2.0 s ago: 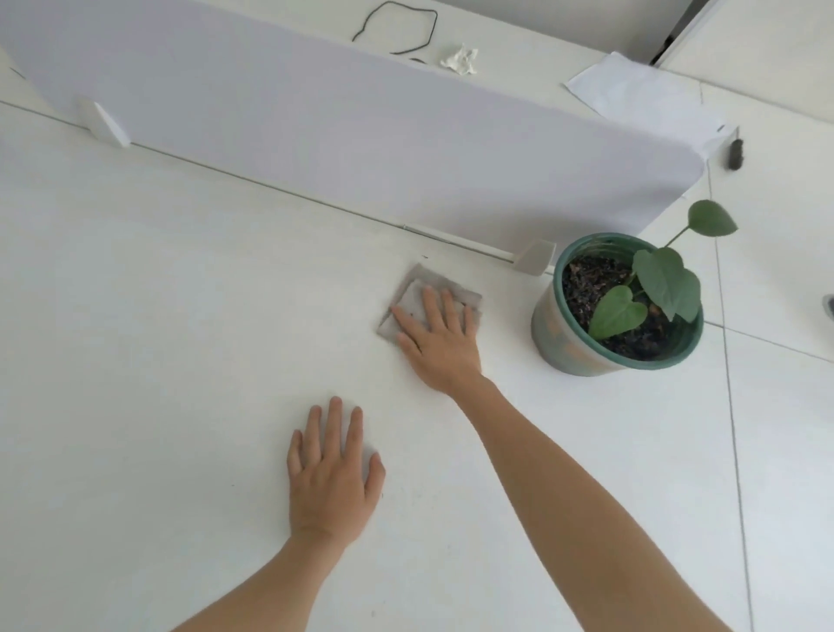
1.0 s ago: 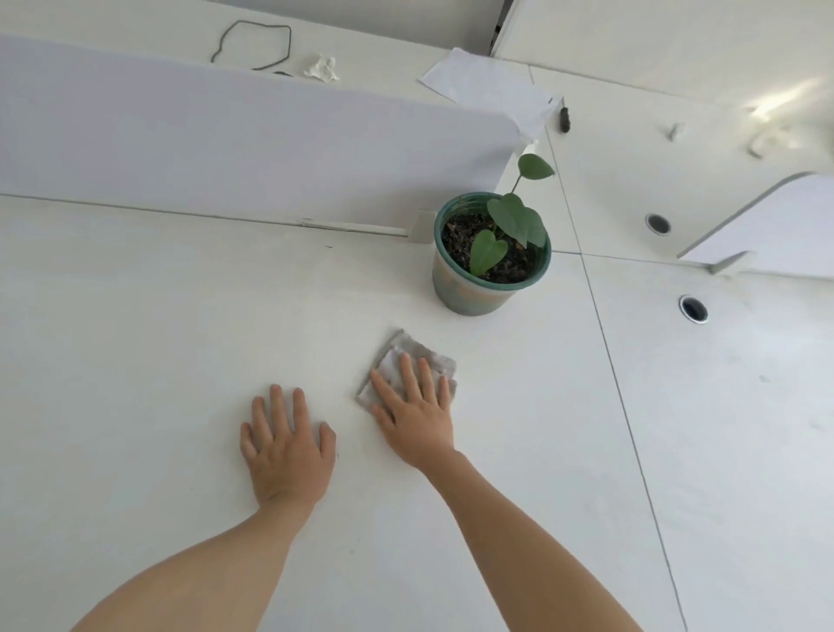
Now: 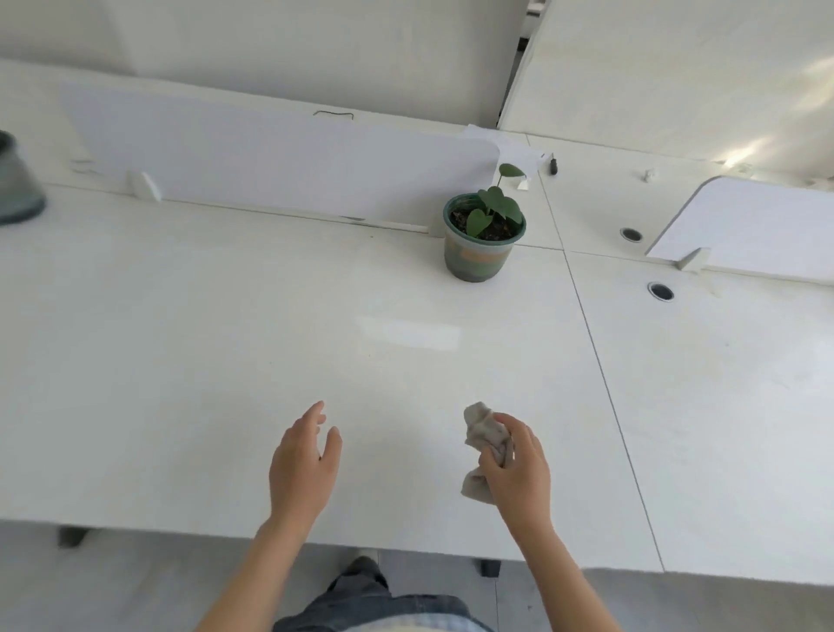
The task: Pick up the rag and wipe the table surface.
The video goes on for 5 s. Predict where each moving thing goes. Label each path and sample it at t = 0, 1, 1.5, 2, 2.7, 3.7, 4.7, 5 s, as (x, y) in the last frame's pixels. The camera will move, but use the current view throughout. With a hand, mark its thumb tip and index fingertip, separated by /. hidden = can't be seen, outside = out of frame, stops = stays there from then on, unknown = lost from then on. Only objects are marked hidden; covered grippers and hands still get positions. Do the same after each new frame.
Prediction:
gray cloth rag: (485, 450) outside outside outside outside (35, 213) outside outside
left hand: (332, 427)/(322, 399) outside outside outside outside outside outside outside
right hand: (489, 450)/(483, 418) outside outside outside outside (25, 206)/(60, 191) outside outside

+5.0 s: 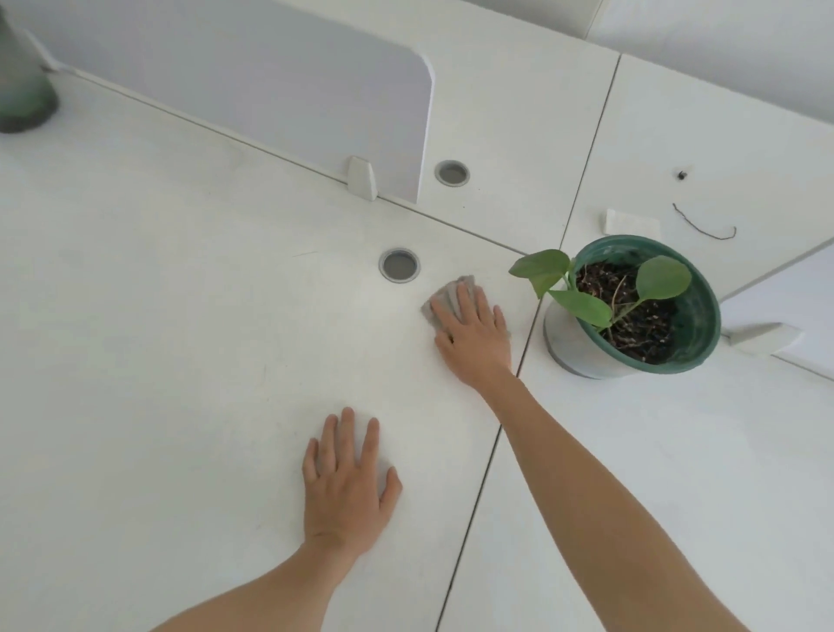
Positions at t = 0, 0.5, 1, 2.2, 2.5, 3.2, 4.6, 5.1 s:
gray cloth rag: (453, 306) (661, 393) (664, 385) outside outside outside outside outside
left hand: (383, 469)/(363, 424) (379, 466)/(359, 422) (384, 467)/(362, 430) (322, 592)/(336, 561) outside outside outside outside
right hand: (444, 330)/(437, 297) (647, 415)/(648, 376) (643, 402)/(648, 365) outside outside outside outside outside

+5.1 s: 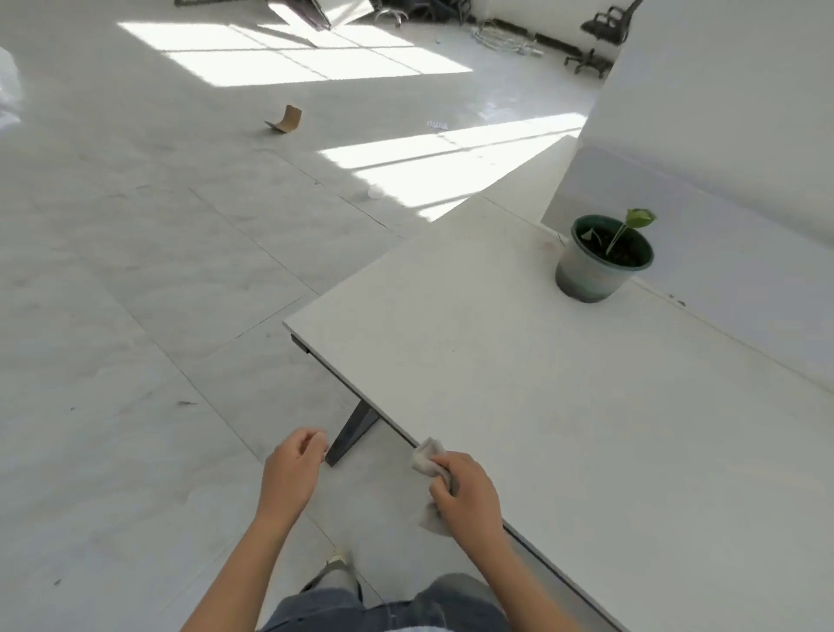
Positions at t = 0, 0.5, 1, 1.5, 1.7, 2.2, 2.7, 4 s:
gray cloth rag: (434, 481) (520, 412) (634, 302) (566, 319) (534, 278) (519, 300) (633, 341) (531, 366)
left hand: (322, 433)/(335, 442) (426, 358)/(429, 358) (468, 296)/(447, 293) (462, 303)/(446, 297) (461, 303)/(446, 295) (461, 301)/(447, 289) (464, 306)/(447, 306) (434, 288)/(429, 281)
right hand: (438, 479)/(426, 471) (525, 407)/(521, 393) (627, 304)/(631, 299) (543, 315)/(543, 328) (512, 277)/(513, 279) (509, 314)/(500, 305) (613, 336)/(625, 329) (544, 351)/(533, 353)

